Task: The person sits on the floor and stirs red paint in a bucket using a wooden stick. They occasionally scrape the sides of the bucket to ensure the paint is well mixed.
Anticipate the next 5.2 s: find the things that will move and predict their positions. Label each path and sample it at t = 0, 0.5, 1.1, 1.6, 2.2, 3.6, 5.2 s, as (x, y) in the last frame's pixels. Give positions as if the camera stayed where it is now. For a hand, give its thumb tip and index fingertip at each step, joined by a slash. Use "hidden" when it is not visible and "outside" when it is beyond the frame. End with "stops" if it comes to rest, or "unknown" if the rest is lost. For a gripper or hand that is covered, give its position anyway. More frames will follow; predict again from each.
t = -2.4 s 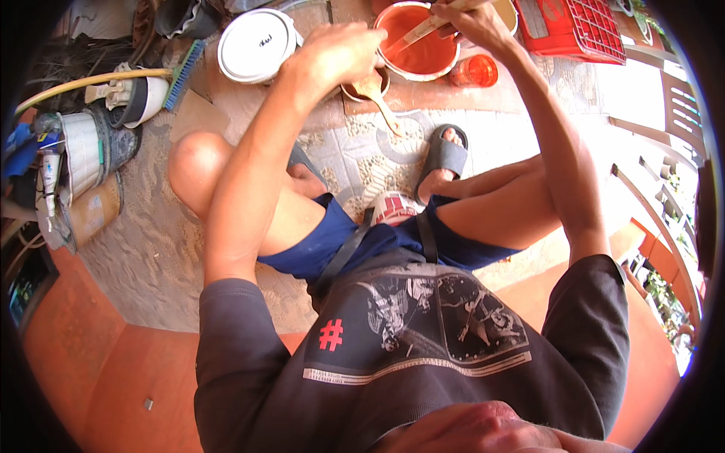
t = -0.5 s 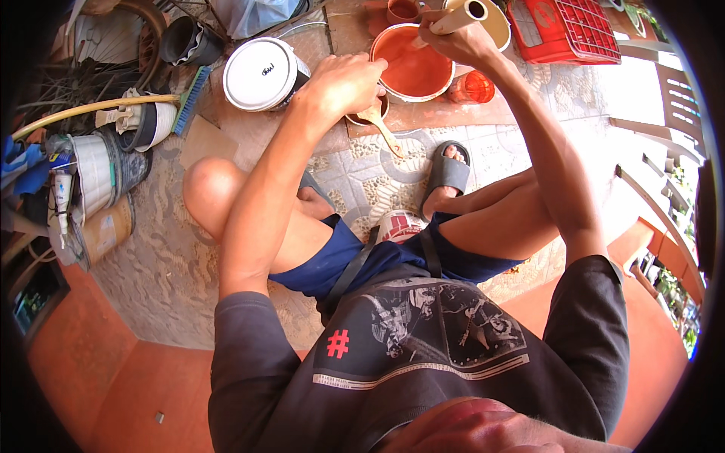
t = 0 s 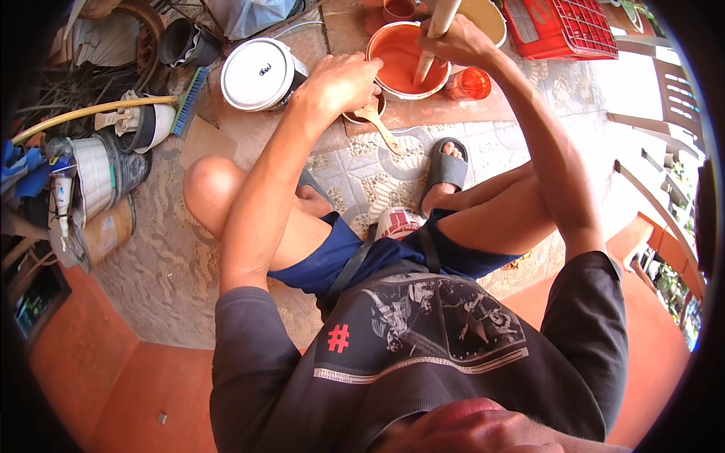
left hand: (375, 90)/(374, 68) (378, 94)/(376, 73) (375, 91)/(374, 71) (367, 90)/(370, 71) (366, 93)/(368, 72) (372, 94)/(373, 74) (367, 101)/(370, 84)
right hand: (421, 36)/(416, 29) (419, 35)/(426, 38) (420, 27)/(412, 23) (428, 26)/(432, 28) (416, 31)/(418, 33) (415, 27)/(415, 28) (415, 43)/(416, 39)

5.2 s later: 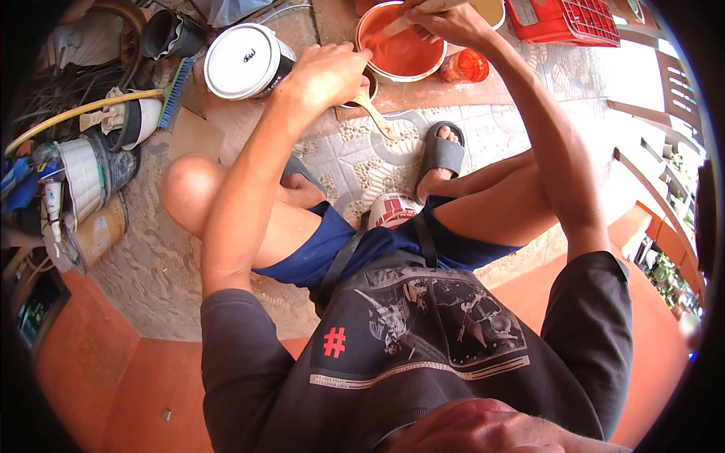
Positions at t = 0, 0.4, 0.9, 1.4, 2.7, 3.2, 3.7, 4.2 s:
beige hollow stirring stick (pipe): (417, 14) (429, 14) (432, 20) (437, 14) (430, 9) (445, 8) (440, 12) (440, 12)
left hand: (359, 80)/(362, 62) (367, 85)/(361, 72) (364, 84)/(362, 64) (371, 86)/(366, 66) stops
right hand: (410, 18)/(411, 15) (412, 23)/(417, 28) (422, 20)/(429, 27) (420, 9)/(428, 17) (412, 12)/(412, 16) (427, 5)/(430, 11) stops

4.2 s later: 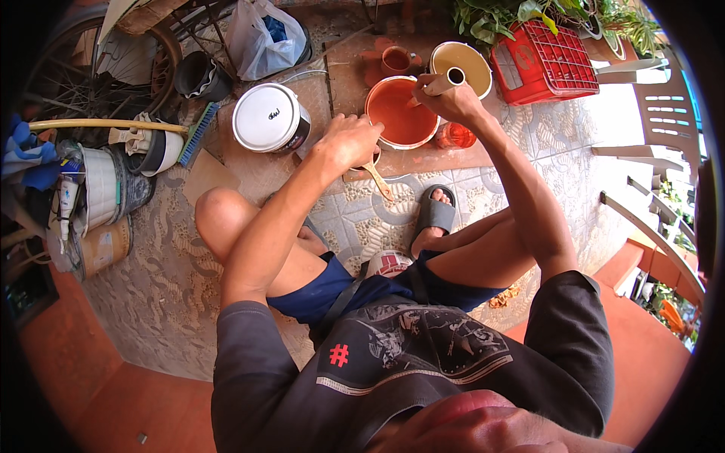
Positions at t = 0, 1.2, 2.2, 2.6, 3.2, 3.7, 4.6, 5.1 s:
left hand: (375, 150)/(371, 137) (378, 152)/(373, 140) (398, 120)/(388, 127) (409, 125)/(404, 105) (401, 115)/(401, 116) (407, 137)/(413, 99) (406, 129)/(410, 100) (405, 130)/(410, 100)

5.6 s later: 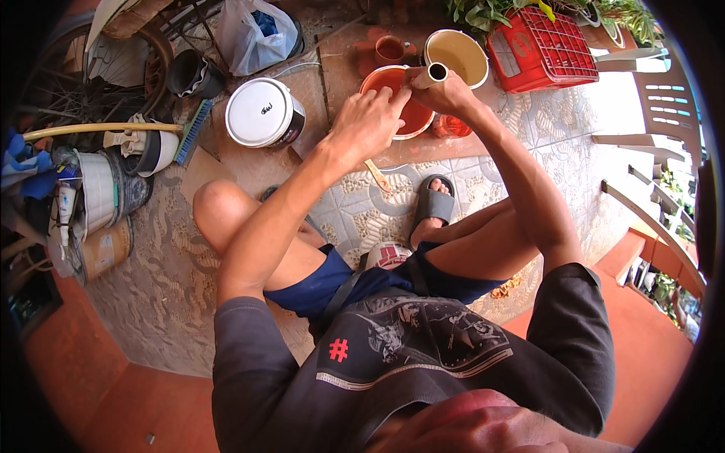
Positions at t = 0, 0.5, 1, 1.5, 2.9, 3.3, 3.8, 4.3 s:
beige hollow stirring stick (pipe): (420, 82) (418, 81) (417, 81) hidden (416, 81) (415, 82) (417, 82) (441, 94)
left hand: (397, 122)/(402, 90) (396, 122)/(401, 90) (396, 124)/(401, 91) (397, 125)/(402, 92) (397, 125)/(402, 92) (396, 125)/(402, 93) (395, 127)/(399, 95) (377, 113)/(376, 89)

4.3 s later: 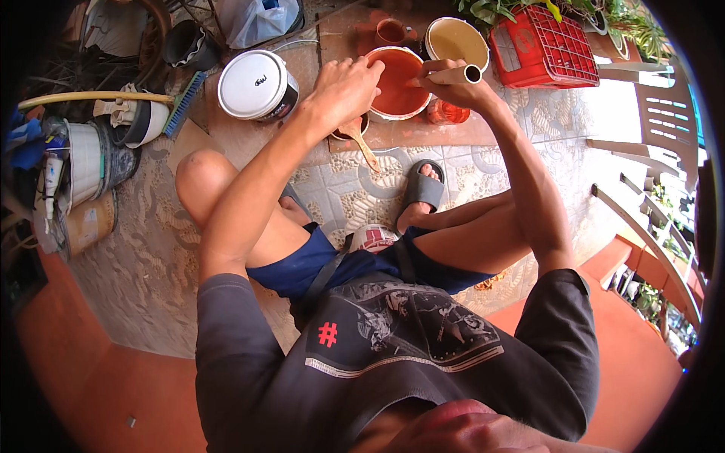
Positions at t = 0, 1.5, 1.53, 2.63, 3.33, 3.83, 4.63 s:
beige hollow stirring stick (pipe): (439, 78) (418, 113) (421, 111) (441, 79) (441, 87) (423, 95) (432, 84)
left hand: (372, 92)/(373, 68) (370, 114)/(376, 91) (371, 115)/(378, 91) (356, 99)/(354, 74) (359, 95)/(355, 74) (356, 98)/(354, 73) (354, 105)/(349, 85)
right hand: (422, 81)/(421, 79) (426, 117)/(412, 107) (425, 116)/(413, 106) (433, 79)/(436, 75) (432, 83)/(438, 81) (416, 98)/(421, 94) (426, 83)/(426, 81)

